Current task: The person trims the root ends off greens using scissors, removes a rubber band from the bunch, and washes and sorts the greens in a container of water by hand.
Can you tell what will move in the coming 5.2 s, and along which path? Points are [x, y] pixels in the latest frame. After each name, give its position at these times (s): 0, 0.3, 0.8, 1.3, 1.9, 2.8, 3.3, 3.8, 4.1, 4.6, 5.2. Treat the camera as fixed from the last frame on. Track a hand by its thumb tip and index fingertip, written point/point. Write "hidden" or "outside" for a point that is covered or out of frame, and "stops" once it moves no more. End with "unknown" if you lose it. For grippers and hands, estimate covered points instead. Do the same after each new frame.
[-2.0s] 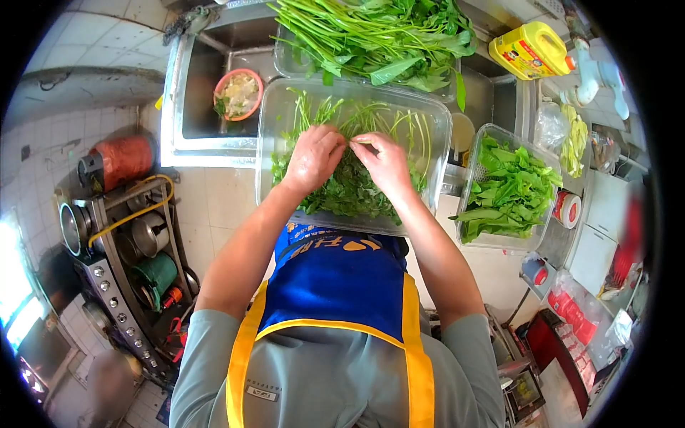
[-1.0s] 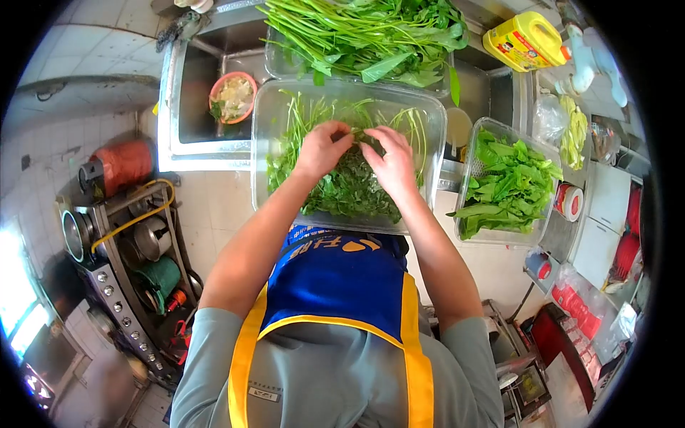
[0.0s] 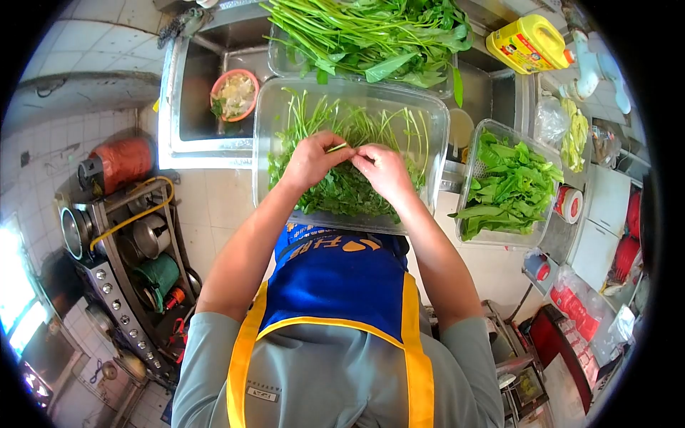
left hand: [350, 153]/[344, 149] [344, 162]/[339, 157] [333, 153]/[328, 150] [330, 139]/[322, 133] [338, 147]/[334, 141] [349, 136]/[344, 128] [349, 137]/[345, 132] [346, 135]/[342, 133] [343, 126]/[338, 119] [350, 137]/[346, 134] [348, 135]/[348, 138]
right hand: [353, 158]/[356, 153] [351, 167]/[354, 161] [355, 137]/[356, 125] [350, 135]/[353, 126] [352, 143]/[351, 141] [443, 124]/[448, 110] [365, 145]/[366, 140] [356, 141]/[355, 145] [357, 141]/[353, 140] [345, 149]/[340, 148] [344, 153]/[342, 157]

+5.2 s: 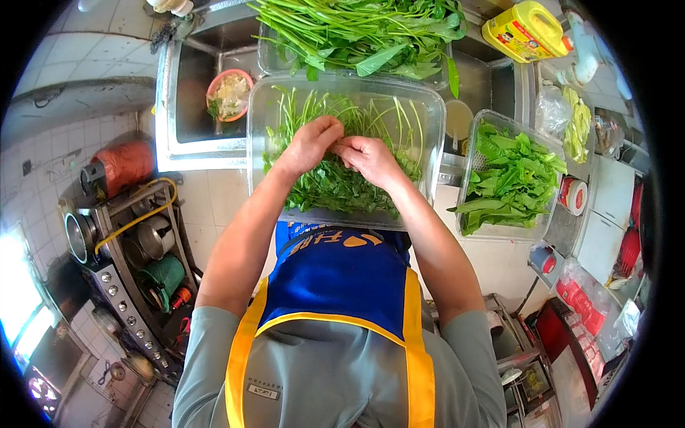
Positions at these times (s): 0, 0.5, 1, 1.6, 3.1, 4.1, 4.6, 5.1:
bunch of cilantro: [338, 165] [339, 158] [343, 160] [349, 158] [352, 158] [342, 160] stops
left hand: [341, 131]/[341, 134] [320, 129]/[310, 100] [337, 152]/[335, 129] [332, 148]/[322, 118] [352, 143]/[348, 128] [350, 136]/[356, 139] [347, 133]/[356, 137] [338, 128]/[344, 132]
right hand: [337, 149]/[336, 153] [355, 146]/[370, 114] [343, 166]/[347, 137] [369, 143]/[393, 115] [392, 142]/[394, 134] [358, 170]/[358, 162] stops

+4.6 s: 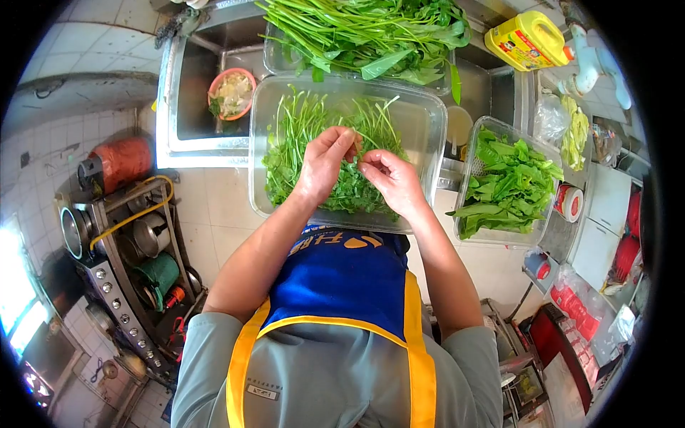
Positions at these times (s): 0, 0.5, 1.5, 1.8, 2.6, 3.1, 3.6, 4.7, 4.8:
bunch of cilantro: [345, 163] [341, 161] [345, 164] [339, 162] [333, 162] [334, 164] [334, 161] [353, 153] [360, 157]
left hand: [351, 135]/[359, 140] [342, 130]/[348, 134] [349, 157]/[341, 126] [330, 132]/[308, 113] [316, 132]/[326, 132] [321, 137]/[327, 131] [320, 134]/[321, 127] [358, 163]/[331, 133] [370, 167]/[346, 134]
right hand: [361, 169]/[362, 163] [356, 170]/[357, 164] [357, 153]/[371, 125] [353, 138]/[369, 113] [347, 129]/[345, 126] [343, 133]/[342, 125] [352, 137]/[349, 131] [368, 152]/[379, 143] [371, 149]/[371, 139]

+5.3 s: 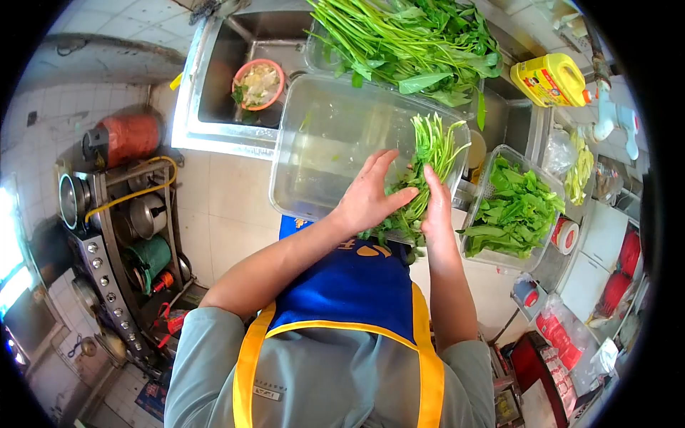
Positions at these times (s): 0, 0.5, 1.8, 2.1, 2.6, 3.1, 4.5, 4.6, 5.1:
bunch of cilantro: [417, 182] [382, 166] [364, 164] [356, 179] [349, 177] [367, 168] [329, 171] [326, 170] [374, 171]
clear plastic wash tub: [367, 157] [367, 157] [359, 165] [348, 171] [337, 172] [330, 170] [326, 168] [332, 169] [377, 162]
left hand: [410, 191]/[392, 149] [401, 172]/[395, 151] [379, 177]/[371, 153] [363, 189]/[357, 160] [358, 189]/[365, 157] [373, 182]/[387, 156] [347, 177]/[362, 149] [346, 180]/[358, 152] [389, 169]/[381, 149]
right hand: [429, 165]/[419, 158] [410, 158]/[396, 154] [420, 225]/[430, 203] [403, 241]/[417, 219] [397, 255]/[414, 230] [421, 242]/[426, 227] [399, 248]/[410, 226] [397, 247]/[409, 225] [444, 213]/[456, 201]

